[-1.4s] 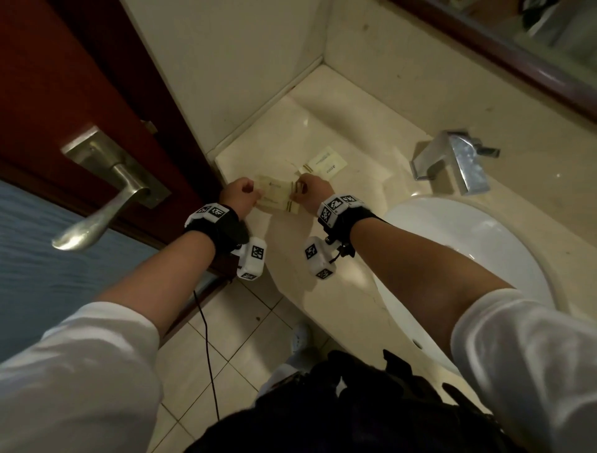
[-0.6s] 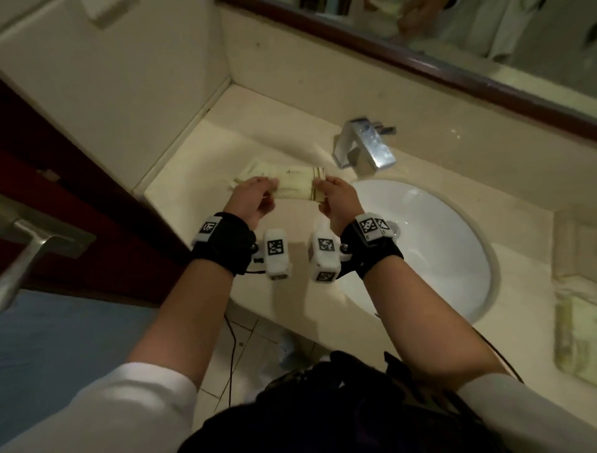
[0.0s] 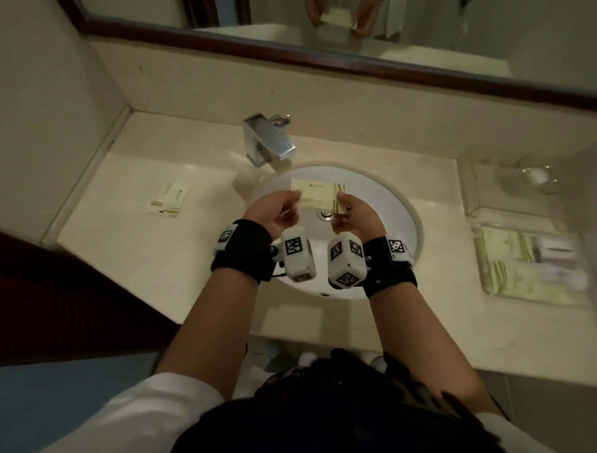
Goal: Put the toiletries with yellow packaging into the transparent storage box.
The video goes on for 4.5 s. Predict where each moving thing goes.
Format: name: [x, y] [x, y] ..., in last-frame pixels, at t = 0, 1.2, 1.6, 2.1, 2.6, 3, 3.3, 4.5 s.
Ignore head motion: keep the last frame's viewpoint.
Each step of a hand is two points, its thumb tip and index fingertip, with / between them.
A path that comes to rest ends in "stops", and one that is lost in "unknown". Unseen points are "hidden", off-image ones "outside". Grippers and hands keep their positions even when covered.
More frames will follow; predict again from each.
pale yellow toiletry packet: [318, 196] outside outside outside outside [596, 293] [595, 292] hidden
left hand: [302, 197]/[298, 199] [543, 262]/[543, 260] [561, 270]/[570, 274] [563, 282]/[568, 289] [563, 286]/[546, 285] [559, 286]/[547, 287] [556, 285]/[543, 286] [538, 252]/[545, 257]
right hand: [338, 197]/[339, 203] [582, 270]/[595, 274] outside/[593, 272] outside outside [593, 292]/outside [593, 292]/[596, 279] [561, 257]/[556, 252]

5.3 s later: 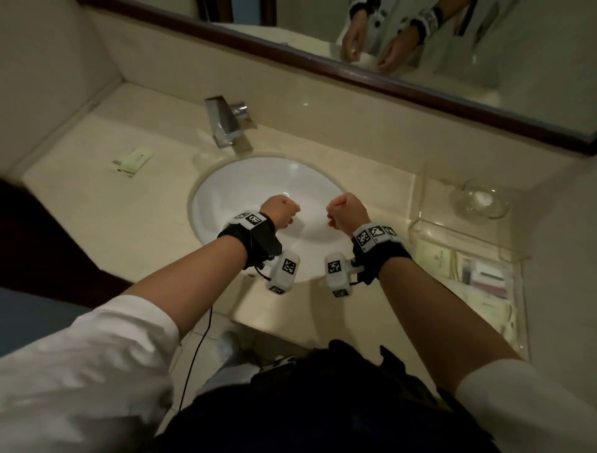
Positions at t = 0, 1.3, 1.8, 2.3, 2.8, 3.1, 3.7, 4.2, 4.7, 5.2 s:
pale yellow toiletry packet: [132, 161] [132, 161] [130, 157] [128, 157] [136, 134] [168, 136] [277, 157] [398, 203] [462, 262] [456, 288]
left hand: [300, 208]/[299, 212] [111, 161]/[101, 164] [123, 167]/[111, 166] [122, 166]/[108, 163] [115, 133]/[117, 132] [145, 134]/[148, 134] [260, 150]/[262, 150] [380, 193]/[384, 193] [445, 248]/[445, 248] [434, 275]/[435, 277]
right hand: [332, 209]/[328, 211] [142, 154]/[161, 148] [135, 161]/[159, 144] [136, 153]/[148, 150] [150, 134]/[147, 139] [182, 138]/[179, 141] [298, 165]/[296, 170] [418, 217]/[415, 222] [482, 269]/[483, 276] [472, 300]/[474, 305]

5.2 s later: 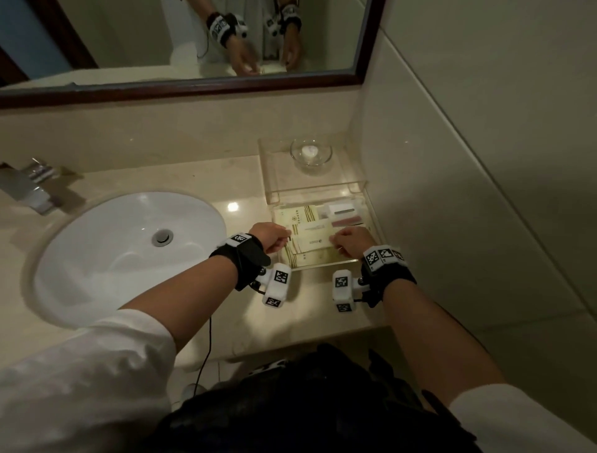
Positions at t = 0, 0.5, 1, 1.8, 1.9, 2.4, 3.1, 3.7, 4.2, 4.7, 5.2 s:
pale yellow toiletry packet: [312, 236] [307, 246] [302, 248] [304, 249] [304, 249] [310, 249] [311, 249] [313, 248] [318, 248] stops
left hand: [291, 235]/[289, 236] [285, 245]/[282, 243] [287, 247]/[283, 244] [279, 228]/[278, 225] [286, 225]/[287, 222] [309, 241]/[310, 231] [308, 245]/[309, 235] [308, 237]/[310, 233] [317, 237]/[318, 233] [308, 242]/[308, 234] [308, 241]/[300, 238]
right hand: [330, 239]/[331, 243] [324, 251]/[331, 254] [320, 256]/[328, 256] [335, 241]/[339, 239] [346, 238]/[347, 233] [343, 247]/[342, 227] [359, 240]/[352, 228] [358, 236]/[355, 232] [333, 243]/[337, 237] [342, 241]/[347, 247] [339, 240]/[341, 243]

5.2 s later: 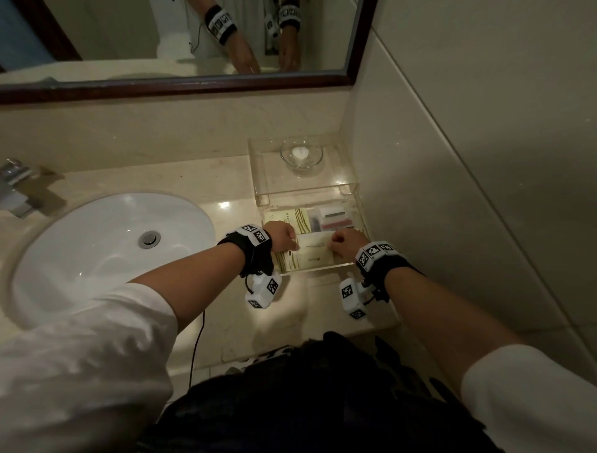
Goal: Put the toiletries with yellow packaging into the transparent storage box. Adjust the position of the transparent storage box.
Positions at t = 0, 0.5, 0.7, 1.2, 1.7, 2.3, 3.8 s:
pale yellow toiletry packet: [312, 250] [296, 252] [295, 252] [293, 255] [286, 240] stops
left hand: [298, 246]/[290, 242] [282, 250]/[272, 244] [280, 247]/[275, 242] [291, 251]/[292, 239] [279, 230]/[291, 212] [285, 231]/[292, 213] [283, 227]/[295, 212]
right hand: [329, 244]/[331, 247] [325, 250]/[326, 249] [331, 245]/[330, 244] [342, 246]/[344, 241] [337, 231]/[335, 218] [334, 224]/[344, 215] [344, 233]/[335, 210]

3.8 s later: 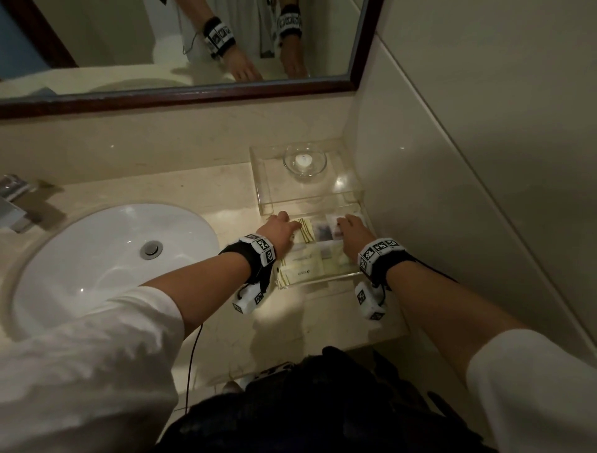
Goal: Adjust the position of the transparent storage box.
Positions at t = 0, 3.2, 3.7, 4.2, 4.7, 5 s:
transparent storage box drawer: [317, 248] [317, 231] [317, 227] [317, 226] [313, 217] [312, 211]
left hand: [289, 237]/[300, 221] [273, 260]/[274, 263] [273, 255]/[271, 254] [273, 256]/[276, 254] [273, 236]/[274, 243] [289, 221]/[278, 233]
right hand: [350, 241]/[340, 218] [359, 254]/[350, 254] [358, 256]/[350, 253] [356, 251]/[350, 247] [354, 235]/[350, 235] [351, 228]/[348, 228]

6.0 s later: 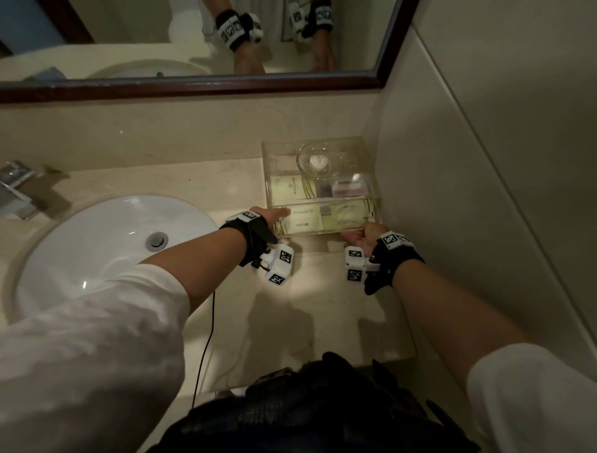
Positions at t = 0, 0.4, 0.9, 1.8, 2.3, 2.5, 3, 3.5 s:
transparent storage box drawer: [322, 204] [321, 202] [322, 201] [322, 198] [321, 198] [322, 197] [321, 194] [321, 186]
right hand: [359, 224]/[355, 224] [360, 224]/[356, 225] [347, 204]/[347, 222] [344, 199]/[349, 214] [345, 202]/[346, 217] [346, 207]/[346, 219] [350, 220]/[348, 218] [345, 214]/[340, 214]

